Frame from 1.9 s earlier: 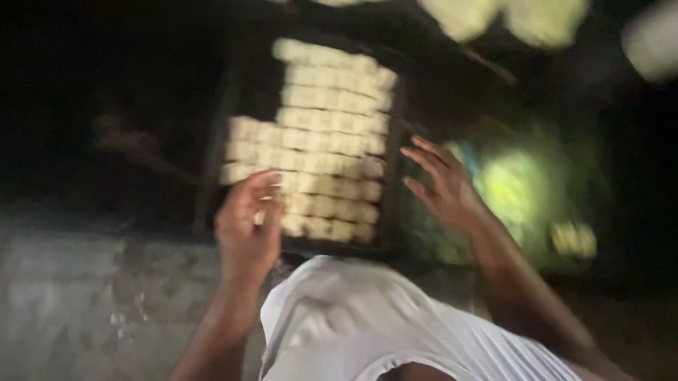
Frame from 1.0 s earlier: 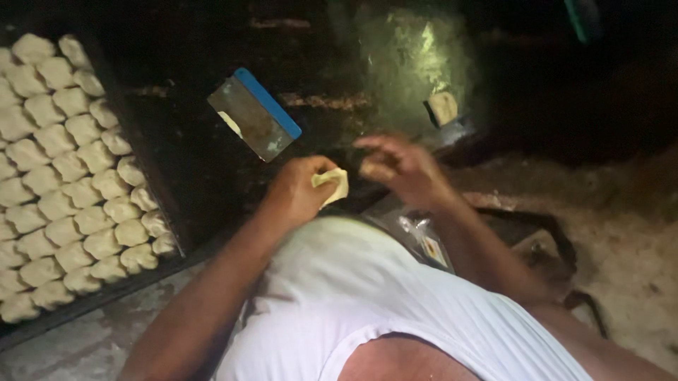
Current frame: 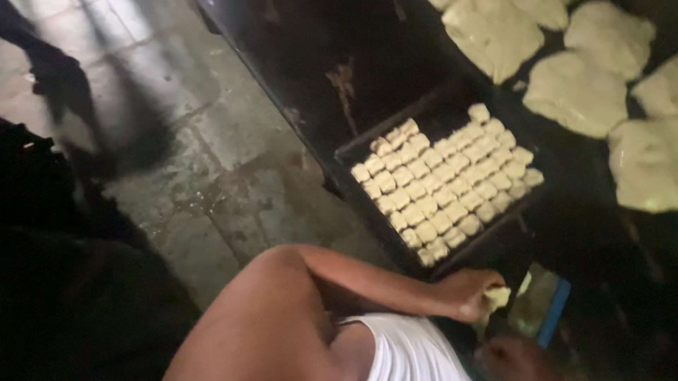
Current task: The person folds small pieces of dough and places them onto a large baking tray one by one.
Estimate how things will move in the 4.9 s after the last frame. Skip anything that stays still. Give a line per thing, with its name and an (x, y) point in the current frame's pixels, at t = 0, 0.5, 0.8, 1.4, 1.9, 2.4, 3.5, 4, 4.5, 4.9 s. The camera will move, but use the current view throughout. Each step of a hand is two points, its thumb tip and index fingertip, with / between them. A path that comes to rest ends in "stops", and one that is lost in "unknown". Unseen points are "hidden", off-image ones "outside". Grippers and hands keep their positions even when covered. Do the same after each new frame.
small dough piece: (496, 297) (460, 231) (460, 231) (460, 231) (460, 231) (460, 231) (460, 231) (460, 231) (490, 269) (581, 362)
small dough piece: (555, 317) (512, 293) (531, 266) (548, 256) (548, 245) (523, 236) (509, 108) (509, 93) (513, 97) (515, 101)
left hand: (489, 301)/(502, 281) (517, 313)/(520, 284) (502, 270)/(507, 251) (509, 272)/(507, 264) (501, 261)/(508, 260) (493, 251)/(491, 236) (402, 161)/(403, 155) (397, 163)/(399, 153) (429, 178)/(435, 173) (429, 189)/(437, 182)
right hand: (490, 318)/(494, 310) (523, 289)/(528, 278) (508, 282)/(521, 278) (513, 269)/(518, 261) (501, 272)/(515, 271) (503, 253)/(506, 238) (501, 115)/(505, 113) (505, 115)/(506, 107) (477, 285)/(480, 278) outside

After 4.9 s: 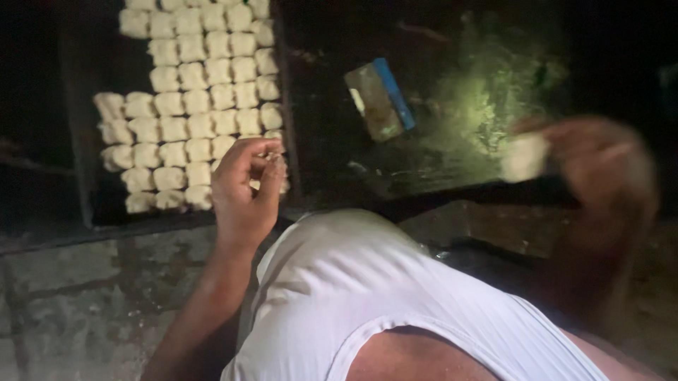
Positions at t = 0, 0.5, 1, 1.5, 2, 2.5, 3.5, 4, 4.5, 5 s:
small dough piece: (523, 157) (538, 34) stops
metal dough scraper with blue handle: (379, 99) (346, 102) (469, 93) (370, 135) (364, 155) (398, 123) (622, 24) stops
left hand: (277, 159)/(274, 146) (301, 166)/(297, 152) (263, 176)/(258, 156) (304, 156)/(302, 136) (312, 146)/(316, 132) (391, 189)/(391, 162) (352, 95)/(354, 78) (322, 95)/(317, 75) (287, 103)/(282, 90) (270, 127)/(262, 111)
right hand: (602, 156)/(547, 138) (361, 127)/(375, 81) (472, 114)/(460, 104) (380, 158)/(383, 142) (384, 162)/(390, 153) (397, 161)/(404, 141) outside unknown

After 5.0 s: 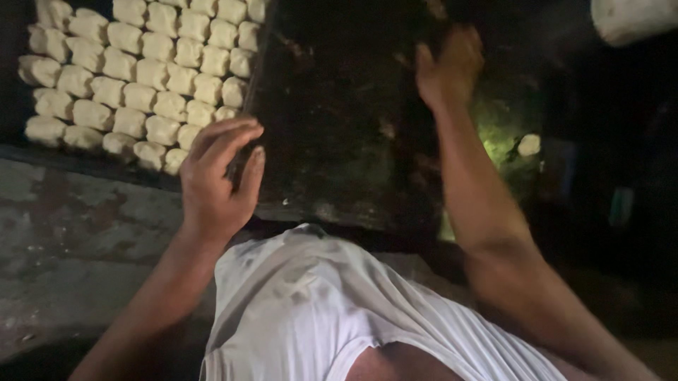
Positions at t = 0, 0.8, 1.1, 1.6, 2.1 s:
left hand: (260, 145)/(258, 127) (346, 151)/(352, 134) (352, 127)/(359, 112) (259, 85)/(262, 67) (336, 94)/(344, 73)
right hand: (422, 47)/(461, 24) (419, 187)/(455, 164) (444, 91)/(455, 62) outside (527, 3)/outside

